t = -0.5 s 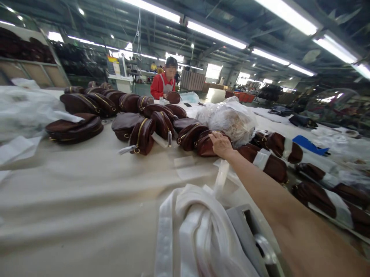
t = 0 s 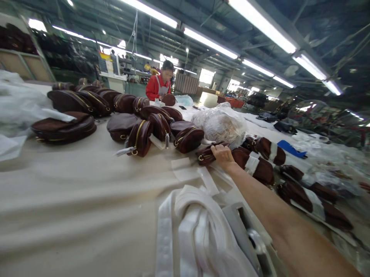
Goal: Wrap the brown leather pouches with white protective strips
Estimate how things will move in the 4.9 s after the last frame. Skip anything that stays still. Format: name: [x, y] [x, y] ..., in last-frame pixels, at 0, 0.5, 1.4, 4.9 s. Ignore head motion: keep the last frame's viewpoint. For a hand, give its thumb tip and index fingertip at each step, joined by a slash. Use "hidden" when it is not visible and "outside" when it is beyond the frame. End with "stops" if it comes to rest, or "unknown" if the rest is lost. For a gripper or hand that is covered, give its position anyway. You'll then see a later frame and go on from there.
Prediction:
brown leather pouch: [210, 154] [167, 266] hidden hidden
right hand: [216, 152]/[212, 149] [202, 272]/[182, 269] unknown

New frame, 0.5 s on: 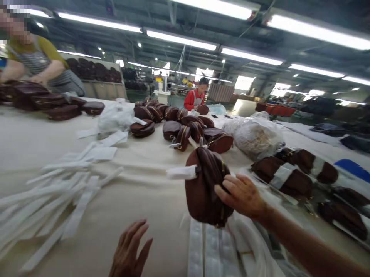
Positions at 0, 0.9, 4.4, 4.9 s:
brown leather pouch: [207, 186] [137, 270] [139, 269] [134, 276]
right hand: [223, 190]/[213, 190] outside/[149, 263] outside [206, 222]/[208, 223]

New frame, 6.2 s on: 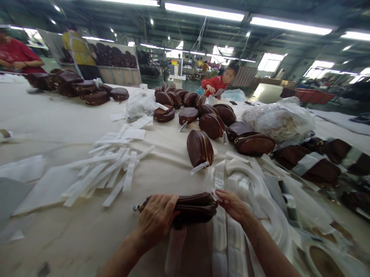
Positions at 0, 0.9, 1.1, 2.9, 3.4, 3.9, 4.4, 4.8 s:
brown leather pouch: [182, 210] [175, 212] [173, 211] [178, 209] stops
wide white protective strip: hidden [171, 196] [170, 199] [177, 212] [179, 212] [178, 211] stops
left hand: [179, 208]/[179, 197] [176, 213]/[179, 193] [176, 214]/[179, 198] [178, 185]/[176, 187] [177, 187]/[175, 187] [176, 188]/[175, 187] [174, 189]/[171, 187] [174, 191]/[171, 187]
right hand: [215, 192]/[215, 190] [184, 188]/[174, 189] [179, 190]/[172, 191] unknown

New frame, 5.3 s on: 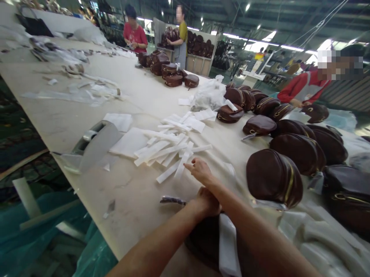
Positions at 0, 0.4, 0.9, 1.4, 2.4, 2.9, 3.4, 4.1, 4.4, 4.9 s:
brown leather pouch: [217, 242] [220, 241] [226, 241] [225, 238] [226, 241] [226, 244] [224, 245] [224, 243] [225, 244] [226, 248]
wide white protective strip: [228, 245] [229, 242] [227, 249] [223, 245] [224, 249] stops
narrow white protective strip: [183, 162] [183, 161] [213, 158] [253, 176] hidden hidden hidden hidden hidden hidden
left hand: [224, 205]/[223, 197] [223, 204]/[226, 198] [225, 208]/[220, 199] [224, 207]/[218, 201] [225, 209]/[221, 200] [224, 212]/[220, 203] [224, 212]/[219, 206] stops
right hand: [186, 165]/[190, 162] [176, 161]/[182, 165] [212, 165]/[214, 170] [234, 173]/[229, 172] [230, 196]/[221, 193] [234, 199]/[230, 197] [226, 178]/[233, 181] [231, 204]/[231, 204] [230, 204]/[236, 215] [229, 203]/[228, 204]

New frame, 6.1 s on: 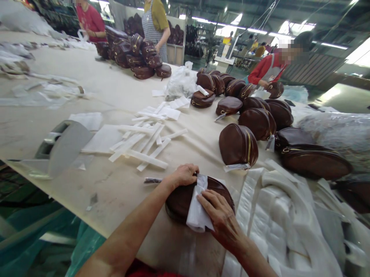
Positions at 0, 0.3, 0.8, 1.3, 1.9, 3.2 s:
wide white protective strip: [199, 204] [199, 207] [199, 207] [199, 208] [200, 205] [201, 212]
left hand: [197, 178]/[198, 175] [196, 189]/[205, 186] [195, 202]/[207, 195] [202, 208]/[208, 197] [203, 219]/[205, 208] [203, 232]/[205, 210]
right hand: [212, 212]/[195, 196] [210, 211]/[196, 197] [211, 209]/[197, 195] [208, 210]/[196, 197] [191, 271]/[184, 251] outside

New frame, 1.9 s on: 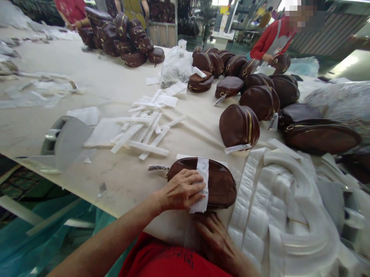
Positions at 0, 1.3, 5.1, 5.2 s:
left hand: [204, 197]/[206, 188] [206, 209]/[207, 190] [196, 198]/[210, 193] [195, 198]/[209, 193]
right hand: [197, 241]/[190, 226] [204, 260]/[197, 261] unknown

